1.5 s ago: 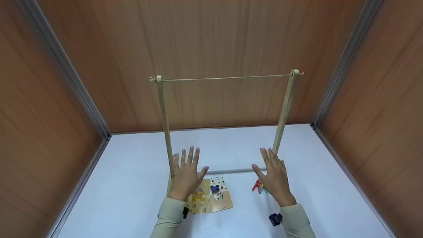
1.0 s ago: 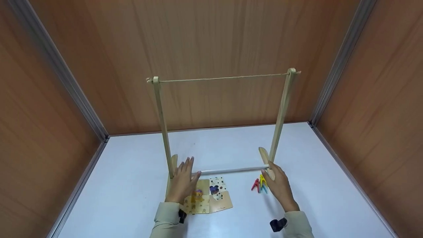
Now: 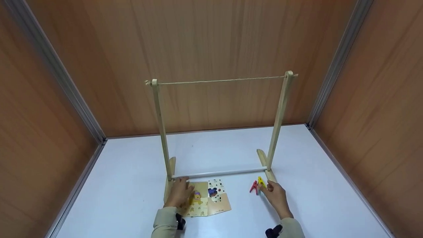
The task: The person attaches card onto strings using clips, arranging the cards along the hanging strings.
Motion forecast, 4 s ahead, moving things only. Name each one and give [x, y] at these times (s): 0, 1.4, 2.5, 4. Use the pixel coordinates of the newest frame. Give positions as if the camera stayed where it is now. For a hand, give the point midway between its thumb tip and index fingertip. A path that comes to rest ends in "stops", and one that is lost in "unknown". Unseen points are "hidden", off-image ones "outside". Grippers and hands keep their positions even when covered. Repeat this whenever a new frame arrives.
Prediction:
right hand: [261, 184] [258, 187] [259, 188] [264, 174]

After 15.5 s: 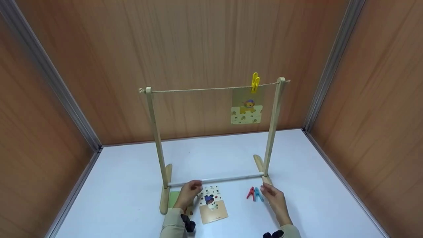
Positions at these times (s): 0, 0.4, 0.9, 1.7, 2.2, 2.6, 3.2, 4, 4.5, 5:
left hand: [199, 186] [198, 188] [198, 193] stops
right hand: [260, 186] [259, 192] [257, 195] [256, 196] [256, 196] [255, 195] [255, 196] [257, 194] stops

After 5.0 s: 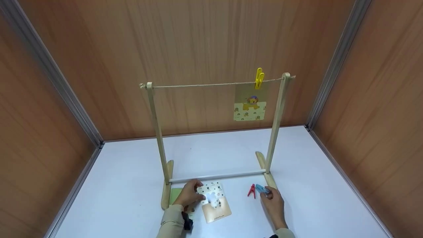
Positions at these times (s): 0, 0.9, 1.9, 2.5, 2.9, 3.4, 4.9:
spotted cartoon dog card: [215, 202] [217, 200] [217, 194] [218, 182] [217, 170] [218, 160] [219, 133]
blue clothespin: [262, 189] [261, 187] [261, 188] [259, 180] [258, 174] [255, 164] [246, 130]
left hand: [201, 193] [202, 187] [204, 180] [204, 168] [203, 158] [203, 149] [204, 122]
right hand: [261, 191] [262, 187] [262, 184] [260, 176] [259, 169] [256, 159] [246, 125]

